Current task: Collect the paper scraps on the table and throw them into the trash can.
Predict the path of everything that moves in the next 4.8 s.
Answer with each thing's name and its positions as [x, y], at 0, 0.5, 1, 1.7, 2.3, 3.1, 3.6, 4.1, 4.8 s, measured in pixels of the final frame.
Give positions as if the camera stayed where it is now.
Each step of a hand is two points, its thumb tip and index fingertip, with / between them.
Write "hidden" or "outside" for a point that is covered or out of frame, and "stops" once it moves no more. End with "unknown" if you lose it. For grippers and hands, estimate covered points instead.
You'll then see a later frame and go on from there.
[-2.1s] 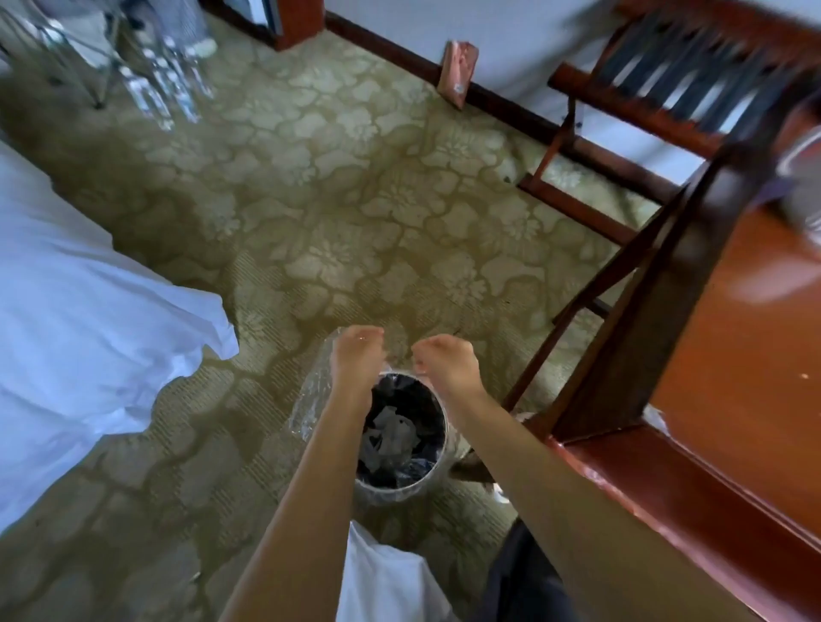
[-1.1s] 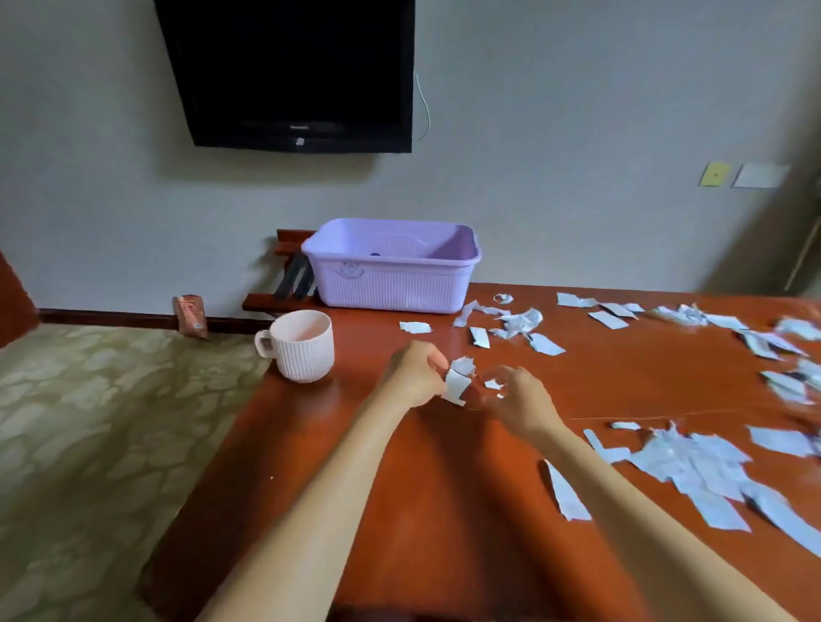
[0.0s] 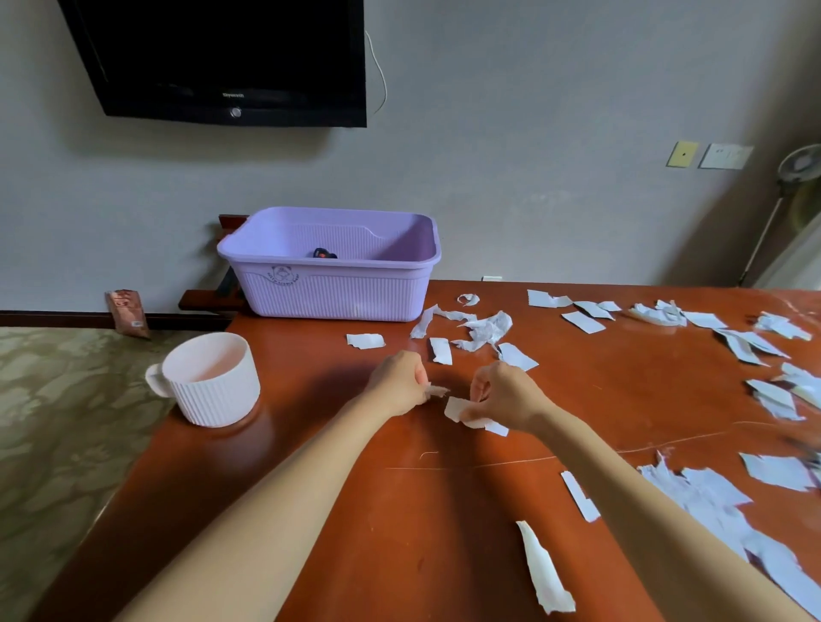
bunch of white paper scraps: [435, 390] [370, 339] [379, 342] [444, 340] [437, 368] [405, 356] [139, 523] outside outside
bunch of white paper scraps: [470, 414] [445, 358] [441, 353] [478, 338] [484, 373] [468, 378] [226, 512] outside outside
left hand: [427, 388]/[426, 383] [374, 351]/[349, 323] [377, 348]/[355, 333] [436, 332]/[427, 314] [438, 370]/[417, 324] [405, 357]/[400, 358] [141, 519]/[130, 525] outside outside
right hand: [458, 411]/[472, 402] [438, 351]/[456, 332] [430, 351]/[440, 357] [467, 334]/[479, 344] [486, 371]/[492, 360] [462, 387]/[474, 385] [223, 515]/[236, 533] outside outside

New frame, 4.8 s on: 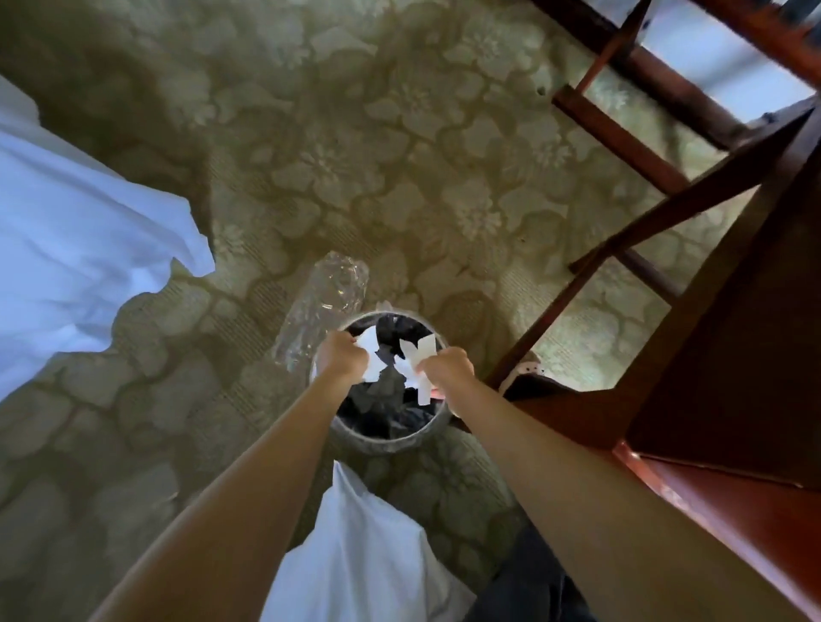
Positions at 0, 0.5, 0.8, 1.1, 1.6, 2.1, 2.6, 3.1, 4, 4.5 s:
left hand: [354, 358]/[359, 351] [357, 360]/[364, 365] [361, 304]/[373, 303] [400, 168]/[428, 147] unknown
right hand: [422, 369]/[428, 363] [410, 375]/[403, 373] [425, 339]/[422, 331] [496, 244]/[483, 231] unknown

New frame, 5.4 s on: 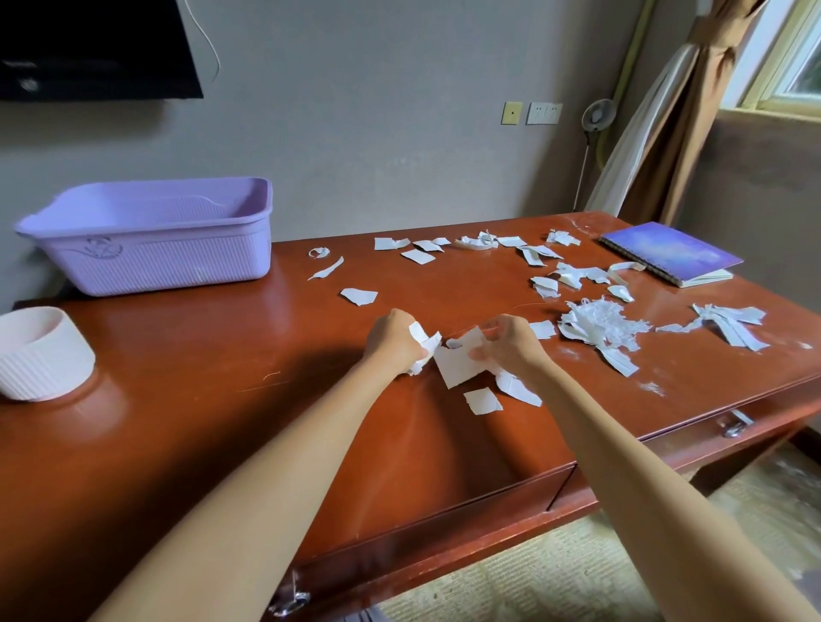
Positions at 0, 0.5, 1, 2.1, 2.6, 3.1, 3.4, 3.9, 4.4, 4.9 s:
bunch of white paper scraps: [423, 346] [452, 352] [455, 342] outside outside outside hidden hidden hidden hidden
bunch of white paper scraps: [464, 358] [502, 328] [500, 320] outside outside outside hidden hidden hidden hidden
left hand: [424, 342]/[407, 320] [461, 353]/[440, 324] [460, 341]/[445, 328] outside outside outside outside outside outside [265, 343]/[282, 351]
right hand: [472, 349]/[481, 327] [503, 320]/[512, 320] [503, 313]/[510, 313] outside outside outside outside outside outside [335, 363]/[321, 362]

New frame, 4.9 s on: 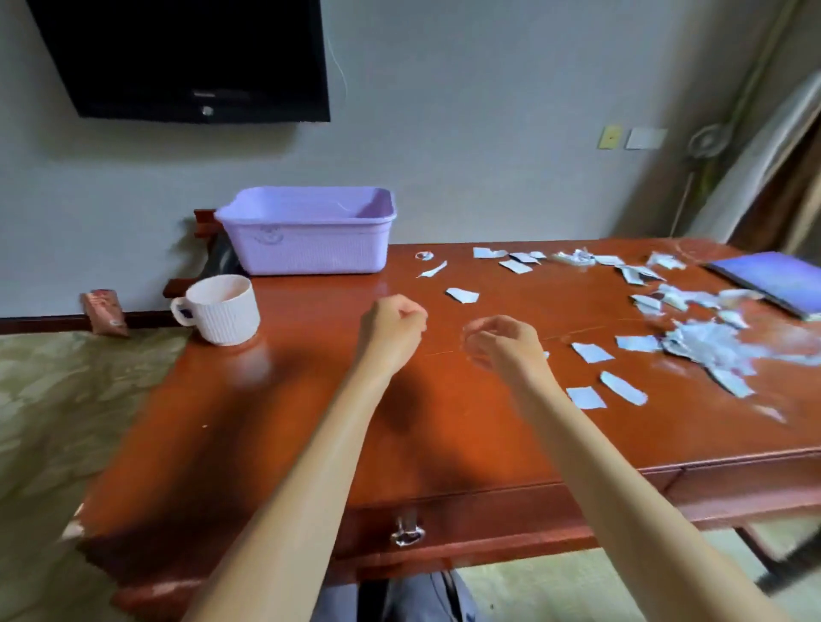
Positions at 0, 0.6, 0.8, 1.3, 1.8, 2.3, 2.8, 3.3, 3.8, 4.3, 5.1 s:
bunch of white paper scraps: hidden [550, 354] [553, 359] [563, 350] [523, 333] [482, 310] [468, 292] [460, 280] [437, 272] [441, 251] [399, 259]
bunch of white paper scraps: [585, 398] [583, 396] [581, 378] [624, 389] [595, 358] [537, 320] [498, 295] [490, 285] [475, 278] [467, 270] [437, 284]
left hand: [415, 314]/[431, 320] [553, 356]/[536, 332] [556, 351]/[539, 344] [565, 342]/[552, 337] [525, 325]/[513, 320] [488, 306]/[467, 293] [472, 293]/[449, 287] [463, 286]/[447, 268] [441, 277]/[417, 265] [442, 259]/[435, 260] [406, 269]/[406, 265]
right hand: [470, 338]/[460, 334] [581, 400]/[597, 390] [584, 387]/[592, 374] [617, 394]/[629, 378] [585, 361]/[611, 347] [538, 330]/[547, 316] [497, 301]/[505, 292] [490, 290]/[498, 288] [473, 279]/[481, 278] [464, 272]/[468, 271] [433, 279]/[436, 289]

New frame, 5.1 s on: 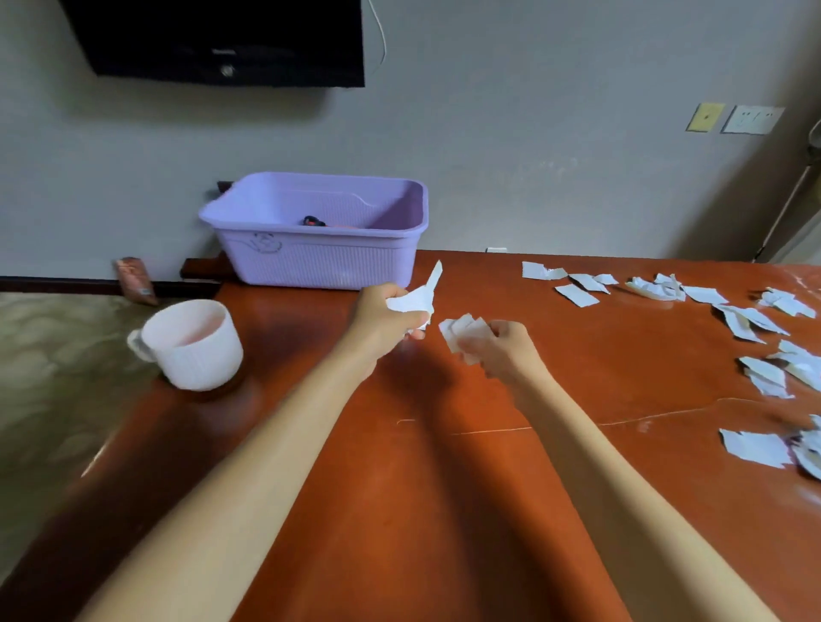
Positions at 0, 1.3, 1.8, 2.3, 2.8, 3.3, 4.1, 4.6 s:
bunch of white paper scraps: [416, 301] outside outside hidden hidden hidden hidden hidden
bunch of white paper scraps: [466, 336] outside outside hidden hidden hidden hidden hidden
bunch of white paper scraps: [756, 448] [756, 448] [756, 448] [756, 448] [756, 448] [756, 448] [756, 448] [705, 437]
left hand: [424, 315]/[424, 311] outside outside outside outside [205, 438]/[242, 427] [686, 423]/[683, 424] [679, 416]/[668, 385]
right hand: [460, 331]/[463, 347] outside outside outside outside [319, 469]/[290, 492] [753, 445]/[789, 441] [707, 447]/[716, 431]

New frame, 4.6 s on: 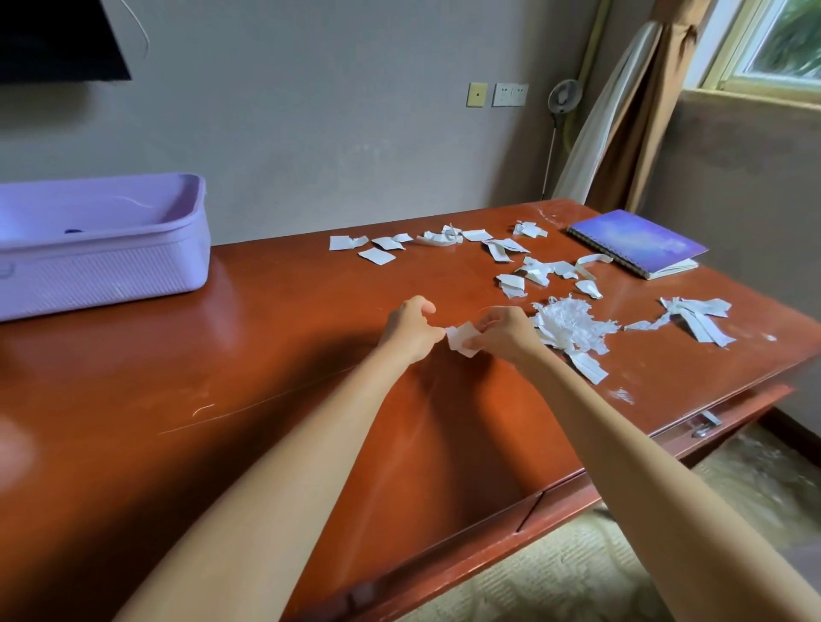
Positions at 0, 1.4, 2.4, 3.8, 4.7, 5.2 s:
bunch of white paper scraps: [463, 339] [491, 283] [546, 339] [570, 290] [386, 278] [52, 356]
clump of shredded white paper: [571, 326] [549, 322] [573, 309] [586, 293] [469, 267] [178, 335]
left hand: [438, 328]/[432, 307] [473, 278]/[474, 278] [544, 335]/[512, 317] [570, 286]/[555, 279] [385, 271]/[364, 267] [42, 341]/[29, 335]
right hand: [465, 345]/[471, 332] [559, 321]/[550, 310] [564, 302]/[556, 293] [556, 279]/[565, 288] [444, 258]/[443, 261] [173, 335]/[164, 320]

